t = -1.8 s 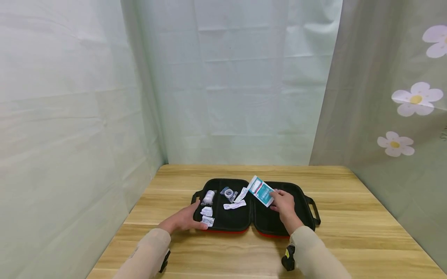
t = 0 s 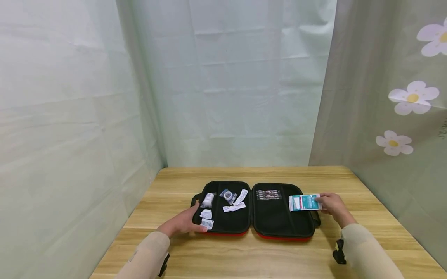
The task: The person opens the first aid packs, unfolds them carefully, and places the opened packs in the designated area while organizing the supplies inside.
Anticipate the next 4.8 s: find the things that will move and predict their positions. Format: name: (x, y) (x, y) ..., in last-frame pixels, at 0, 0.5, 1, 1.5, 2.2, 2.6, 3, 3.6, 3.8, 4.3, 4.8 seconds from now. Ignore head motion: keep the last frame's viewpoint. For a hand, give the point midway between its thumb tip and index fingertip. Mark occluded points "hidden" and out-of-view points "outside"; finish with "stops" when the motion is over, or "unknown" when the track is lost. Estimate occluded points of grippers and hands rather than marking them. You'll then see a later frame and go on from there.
teal and white packet: (305, 202) (294, 204) (292, 204) (284, 205) (276, 206) (275, 208) (270, 207) stops
right hand: (311, 199) (299, 201) (299, 202) (292, 203) (285, 205) (285, 207) (282, 204) (284, 201) (284, 199) (272, 197) (254, 197)

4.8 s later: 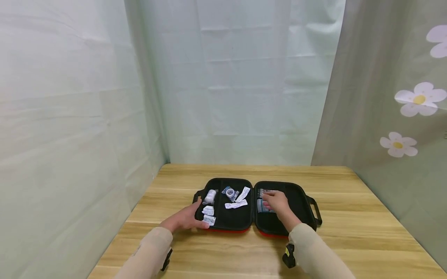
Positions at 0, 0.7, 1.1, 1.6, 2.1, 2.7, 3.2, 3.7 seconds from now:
white wrapped adhesive bandage: (243, 195) (243, 195) (243, 195) (243, 195) (244, 194) (242, 193) (239, 189) (243, 181)
right hand: (256, 195) (235, 200) (229, 203) (228, 202) (231, 202) (229, 202) (231, 199) (238, 189)

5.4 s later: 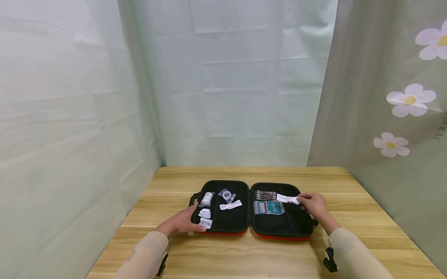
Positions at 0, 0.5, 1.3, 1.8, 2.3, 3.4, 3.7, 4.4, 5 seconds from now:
white wrapped adhesive bandage: (288, 199) (299, 205) (301, 216) (292, 217) (283, 218) (277, 220) stops
right hand: (291, 199) (302, 205) (300, 213) (294, 215) (286, 217) (283, 215) (283, 214) (285, 208) (274, 203)

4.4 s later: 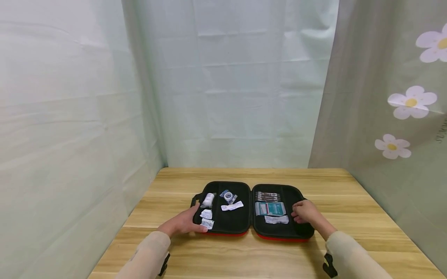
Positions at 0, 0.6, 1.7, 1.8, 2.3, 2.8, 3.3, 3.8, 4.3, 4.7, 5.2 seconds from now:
white wrapped adhesive bandage: (232, 206) (232, 206) (232, 206) (232, 206) (232, 206) (229, 207) (226, 210) (224, 209) (221, 213) (218, 212) (220, 210)
right hand: (287, 210) (276, 205) (241, 202) (239, 201) (231, 201) (229, 200) (228, 202) (227, 209) (223, 213) (221, 212) (220, 208)

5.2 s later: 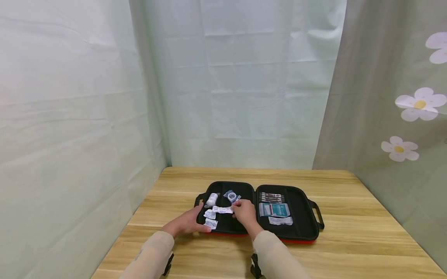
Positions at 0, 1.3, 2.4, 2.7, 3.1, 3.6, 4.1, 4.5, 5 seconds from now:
white wrapped adhesive bandage: (223, 210) (263, 202) (300, 215) (306, 220) (312, 224) (311, 228) (302, 228) (295, 229) (289, 228)
right hand: (224, 208) (266, 200) (303, 215) (310, 220) (315, 223) (312, 226) (304, 226) (299, 228) (293, 228)

